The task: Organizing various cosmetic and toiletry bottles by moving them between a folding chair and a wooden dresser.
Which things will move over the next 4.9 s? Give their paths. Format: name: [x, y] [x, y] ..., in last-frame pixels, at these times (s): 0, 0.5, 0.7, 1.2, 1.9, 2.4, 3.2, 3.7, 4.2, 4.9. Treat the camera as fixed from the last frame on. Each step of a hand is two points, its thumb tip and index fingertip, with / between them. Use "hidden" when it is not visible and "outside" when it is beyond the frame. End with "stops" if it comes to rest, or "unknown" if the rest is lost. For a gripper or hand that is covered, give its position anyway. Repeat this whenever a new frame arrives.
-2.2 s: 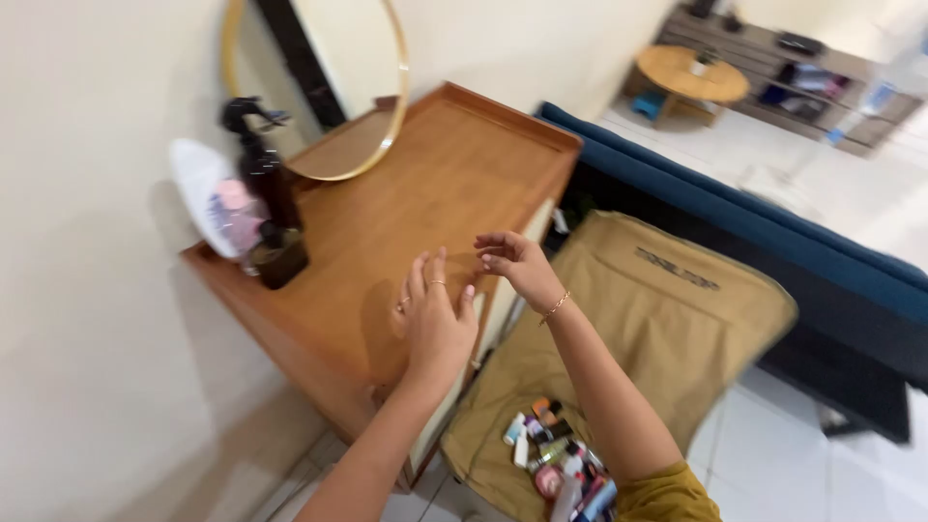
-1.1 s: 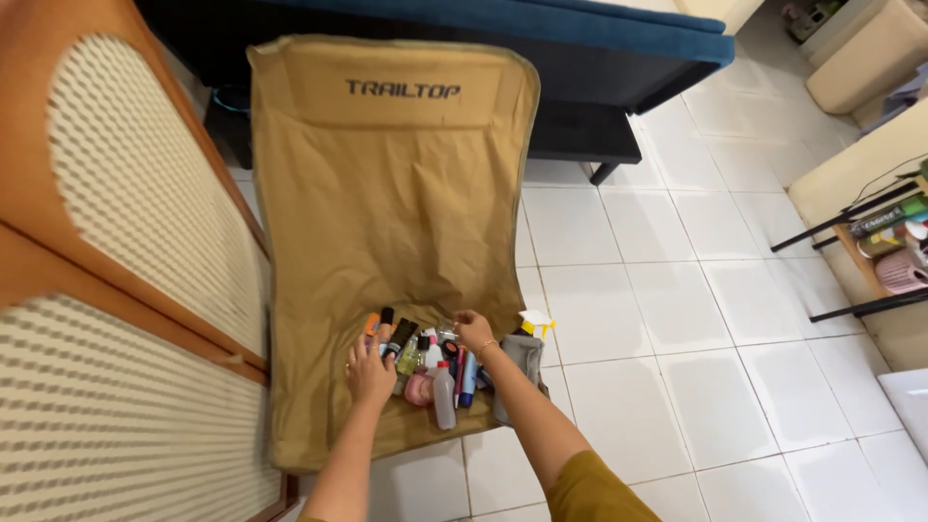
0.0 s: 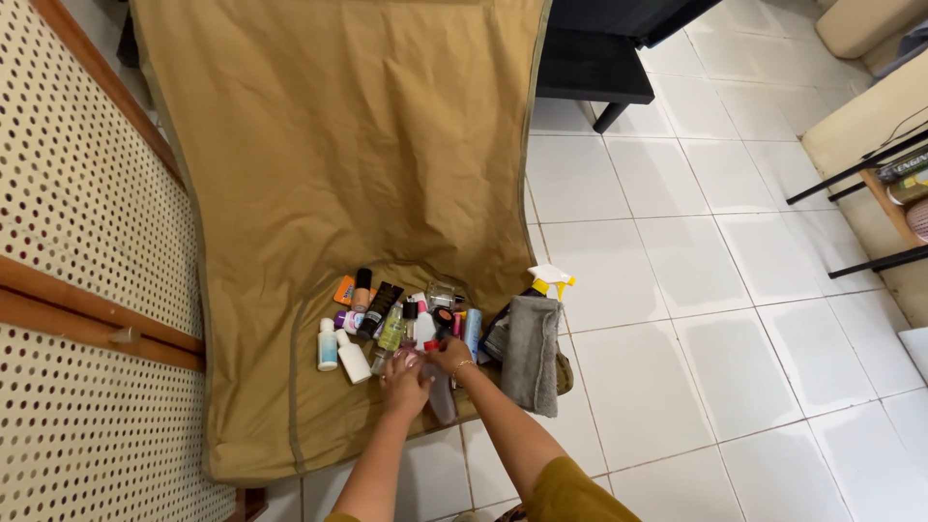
translucent bottle with red cap: [439, 389] [421, 356] [416, 344] [388, 322] outside hidden hidden hidden hidden hidden
left hand: [433, 379]/[423, 359] [417, 363]/[409, 332] [415, 355]/[403, 322] [418, 351]/[374, 303] [278, 299]/[190, 222] unknown
right hand: [426, 356]/[440, 350] [425, 335]/[426, 322] [424, 320]/[427, 304] [403, 294]/[403, 267] [246, 297]/[237, 189] outside unknown

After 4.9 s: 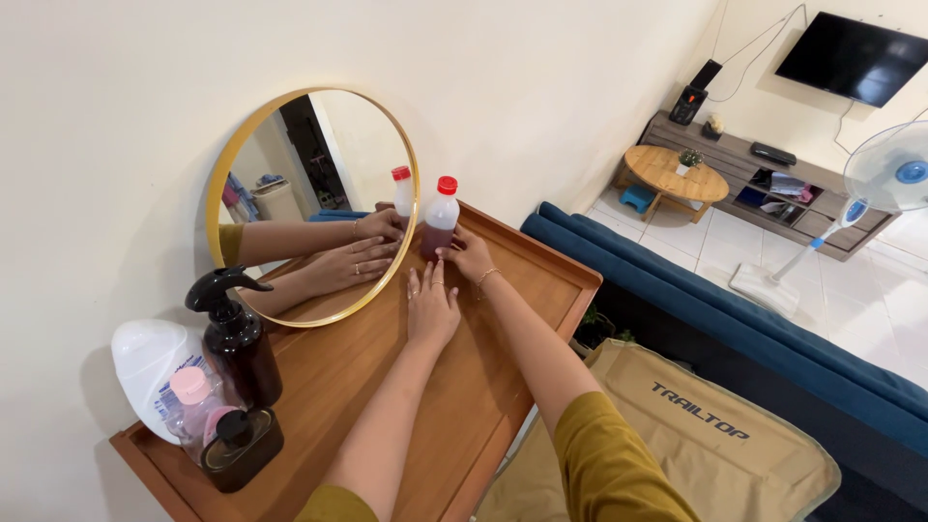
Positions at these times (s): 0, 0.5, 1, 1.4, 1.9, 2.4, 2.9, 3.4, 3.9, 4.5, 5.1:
left hand: [454, 289]/[438, 261] [453, 287]/[438, 259] [451, 289]/[436, 261] [445, 287]/[430, 258] [486, 329]/[461, 293] [554, 450]/[533, 407] outside/[557, 488] outside outside outside outside
right hand: [438, 251]/[445, 220] [438, 248]/[442, 223] [438, 254]/[451, 219] [458, 269]/[470, 239] [512, 336]/[522, 309] [572, 446]/[579, 422] outside outside outside outside outside

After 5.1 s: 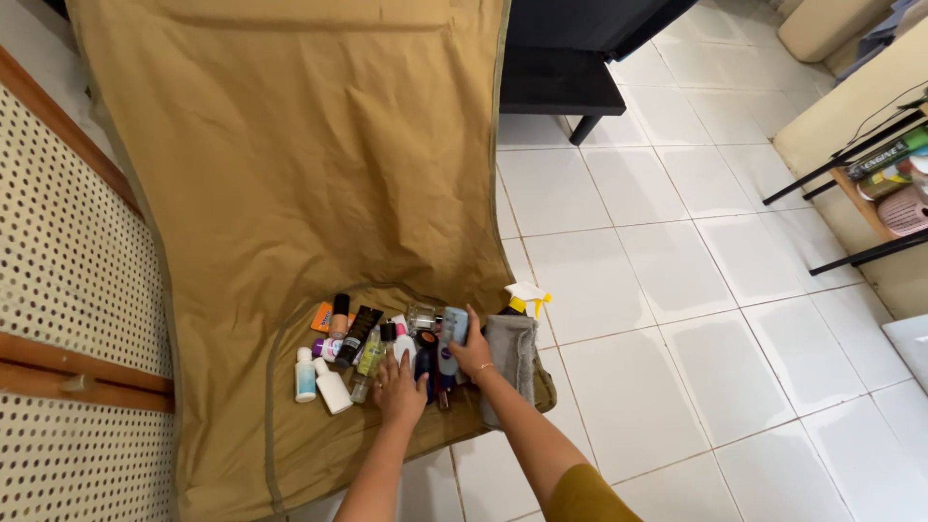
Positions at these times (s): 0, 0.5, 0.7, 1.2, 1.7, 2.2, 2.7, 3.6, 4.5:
light blue lotion bottle with navy cap: [451, 342] [427, 301] [384, 295] hidden hidden hidden hidden hidden hidden
left hand: [427, 374]/[405, 348] [418, 342]/[387, 304] [365, 319]/[342, 290] [211, 292]/[84, 203] unknown
right hand: [451, 340]/[470, 302] [436, 306]/[446, 254] [434, 254]/[411, 257] [352, 297]/[325, 213] outside unknown

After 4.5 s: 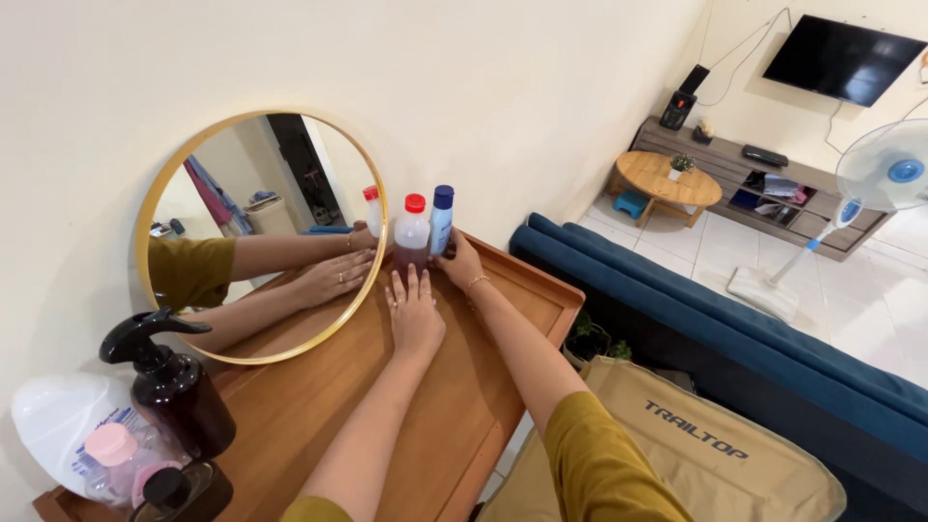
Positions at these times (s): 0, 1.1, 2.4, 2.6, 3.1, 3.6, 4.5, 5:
light blue lotion bottle with navy cap: [441, 222] [430, 218] [412, 190] stops
left hand: [432, 302]/[422, 270] [428, 302]/[413, 274] [556, 428]/[544, 386] [570, 493]/[572, 447] outside outside outside outside
right hand: [429, 260]/[447, 224] [428, 258]/[446, 223] [559, 403]/[576, 379] [590, 457]/[609, 437] outside outside outside outside

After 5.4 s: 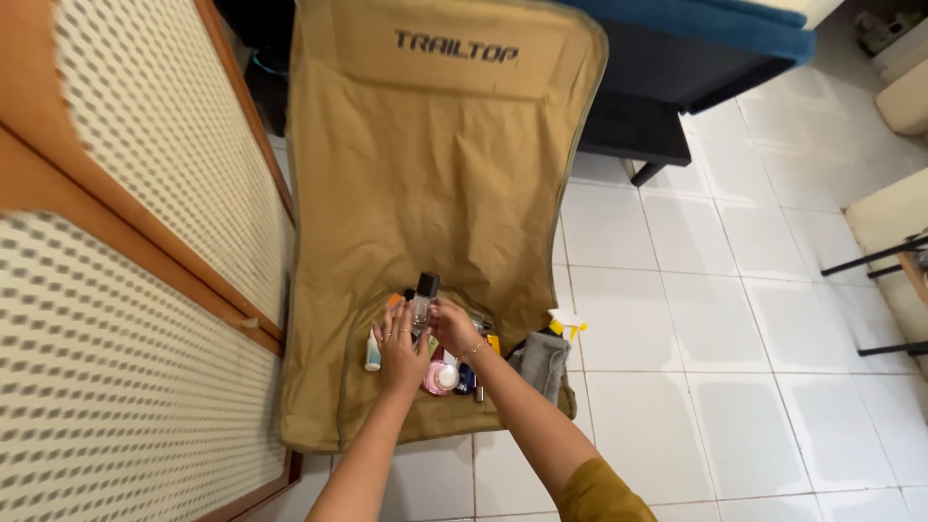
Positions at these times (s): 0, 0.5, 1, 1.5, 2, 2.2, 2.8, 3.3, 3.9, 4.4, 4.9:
small clear bottle with black cap: [423, 300] [390, 271] [192, 228] hidden hidden outside outside outside outside outside outside
left hand: [426, 330]/[409, 302] [388, 308]/[370, 274] [248, 283]/[162, 226] outside outside outside outside outside unknown
right hand: [433, 309]/[421, 296] [405, 288]/[390, 259] [280, 231]/[257, 206] outside outside outside outside outside outside outside outside

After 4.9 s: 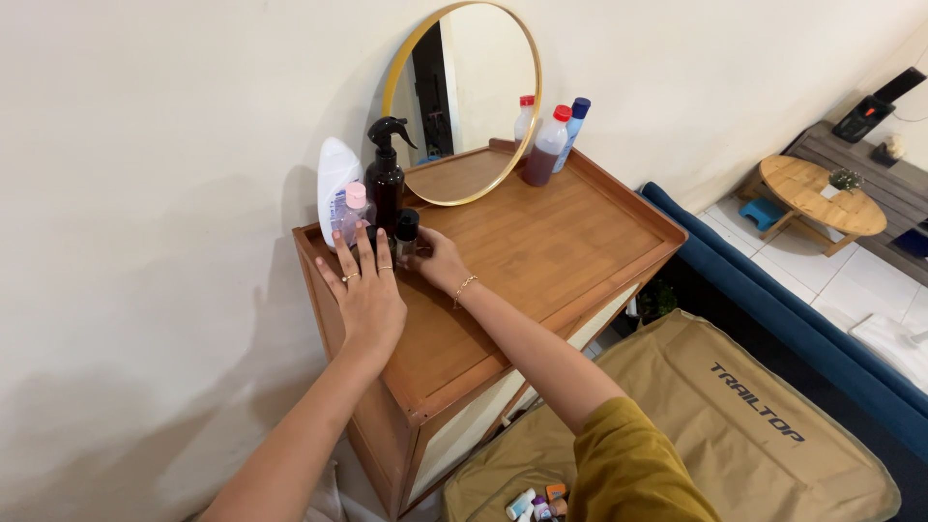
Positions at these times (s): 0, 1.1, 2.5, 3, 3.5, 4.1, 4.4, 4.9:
left hand: [379, 290]/[375, 232] [379, 291]/[375, 233] [593, 459]/[604, 412] outside/[602, 492] outside outside outside outside
right hand: [402, 258]/[407, 227] [413, 256]/[408, 229] [637, 435]/[652, 417] outside outside outside outside outside

